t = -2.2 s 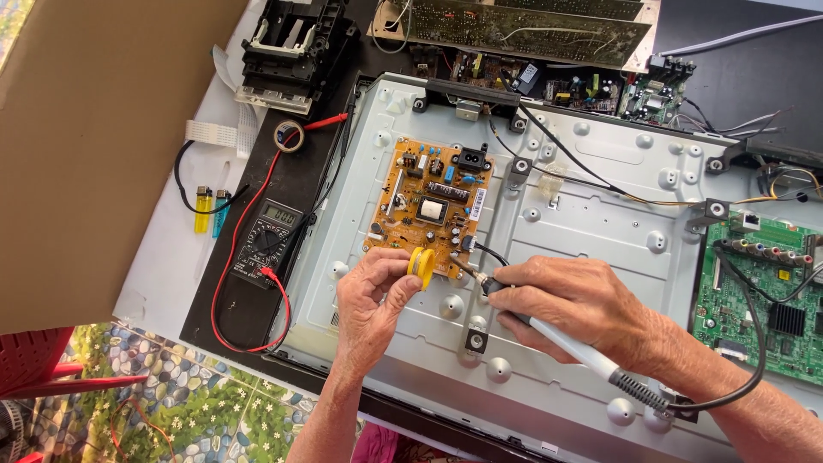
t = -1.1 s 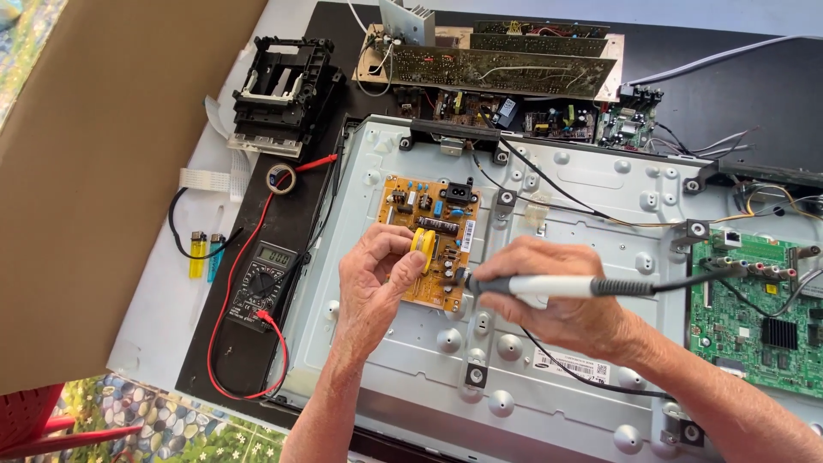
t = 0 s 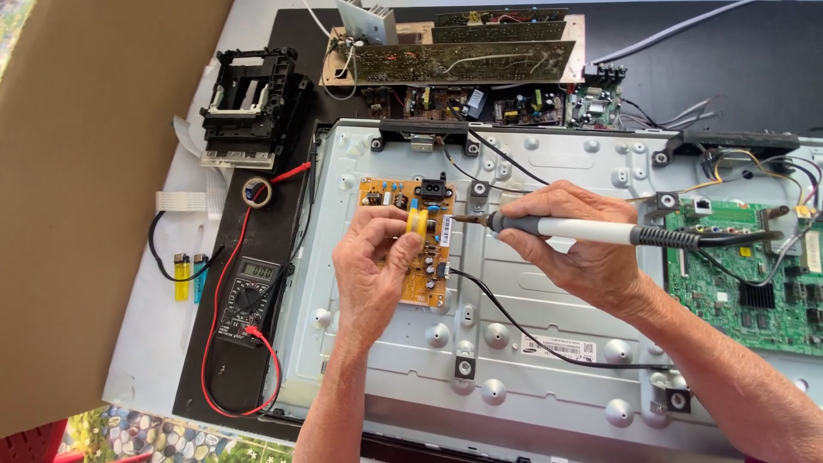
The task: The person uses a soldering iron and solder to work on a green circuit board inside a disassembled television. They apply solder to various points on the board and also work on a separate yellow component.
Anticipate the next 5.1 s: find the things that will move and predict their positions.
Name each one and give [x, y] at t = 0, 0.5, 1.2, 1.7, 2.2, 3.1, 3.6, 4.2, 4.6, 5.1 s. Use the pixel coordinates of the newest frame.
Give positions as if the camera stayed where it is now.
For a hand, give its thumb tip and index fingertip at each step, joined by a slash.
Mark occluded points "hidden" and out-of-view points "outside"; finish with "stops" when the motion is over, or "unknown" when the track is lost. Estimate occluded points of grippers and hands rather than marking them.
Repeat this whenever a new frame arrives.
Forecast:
white and gray soldering iron: [566, 228] [542, 207] [523, 210] [527, 212] [524, 214] [523, 216] stops
yellow solder spool: [417, 226] [429, 204] [426, 207] [426, 207] [425, 206] [420, 203] [417, 203] stops
left hand: [418, 227]/[420, 234] [429, 204]/[426, 215] [421, 200]/[421, 212] [421, 197]/[422, 212] [419, 196]/[421, 209] [414, 195]/[414, 207] [411, 196]/[410, 206] stops
right hand: [503, 224]/[506, 211] [489, 209]/[493, 196] [477, 215]/[481, 201] [480, 215]/[484, 201] [478, 217]/[482, 204] [475, 217]/[479, 204] stops

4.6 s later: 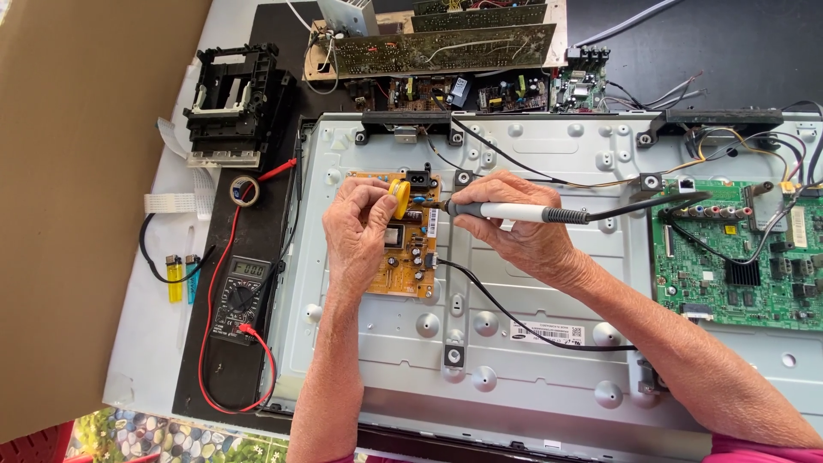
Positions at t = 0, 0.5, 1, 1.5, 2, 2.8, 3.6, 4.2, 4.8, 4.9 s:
white and gray soldering iron: [502, 211] [502, 209] [502, 212] [507, 213] [718, 248] outside [777, 286] outside outside outside
yellow solder spool: [399, 198] [395, 196] [396, 197] [400, 197] [397, 189] [532, 231] [704, 279] [694, 259] [659, 247] [660, 248]
left hand: [392, 191]/[394, 202] [390, 190]/[391, 200] [392, 191]/[392, 201] [395, 190]/[395, 200] [387, 187]/[390, 195] [525, 232]/[525, 234] [695, 273]/[690, 276] [687, 267]/[694, 255] [648, 257]/[657, 243] [650, 258]/[659, 246]
right hand: [453, 213]/[456, 200] [454, 211]/[457, 198] [453, 214]/[456, 201] [456, 215]/[460, 201] [618, 253]/[629, 222] outside [703, 279]/[737, 246] [770, 265]/[802, 239] outside outside/[822, 294]

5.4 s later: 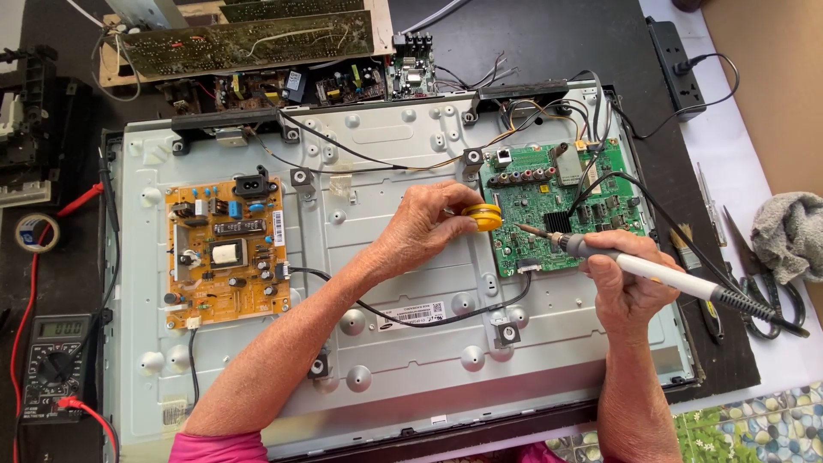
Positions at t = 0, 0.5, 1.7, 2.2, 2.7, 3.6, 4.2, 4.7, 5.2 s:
right hand: [597, 257]/[594, 239] [588, 262]/[586, 245] stops

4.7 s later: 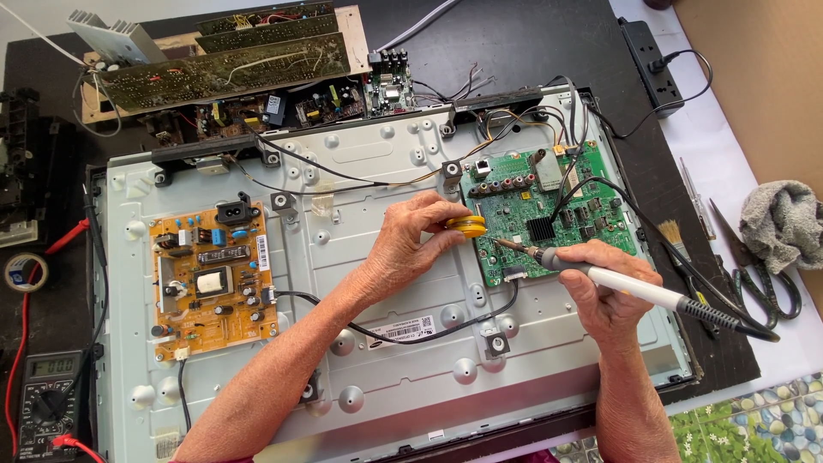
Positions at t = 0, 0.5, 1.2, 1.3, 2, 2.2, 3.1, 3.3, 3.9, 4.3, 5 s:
yellow solder spool: [467, 226] [468, 226] [468, 228] [468, 228] [469, 228] [469, 230] [472, 235] stops
left hand: [466, 232]/[471, 211] [466, 231]/[471, 211] [466, 232]/[471, 213] [467, 232]/[472, 213] [466, 234]/[473, 214] [468, 236]/[473, 215] [471, 241]/[476, 222] [472, 242]/[476, 223] stops
right hand: [564, 265]/[563, 256] [562, 264]/[562, 255] [564, 265]/[562, 255] [564, 265]/[561, 255] [564, 265]/[561, 257] [565, 267]/[562, 257] [570, 268]/[563, 259] [572, 267]/[565, 259] [575, 267]/[568, 258] stops

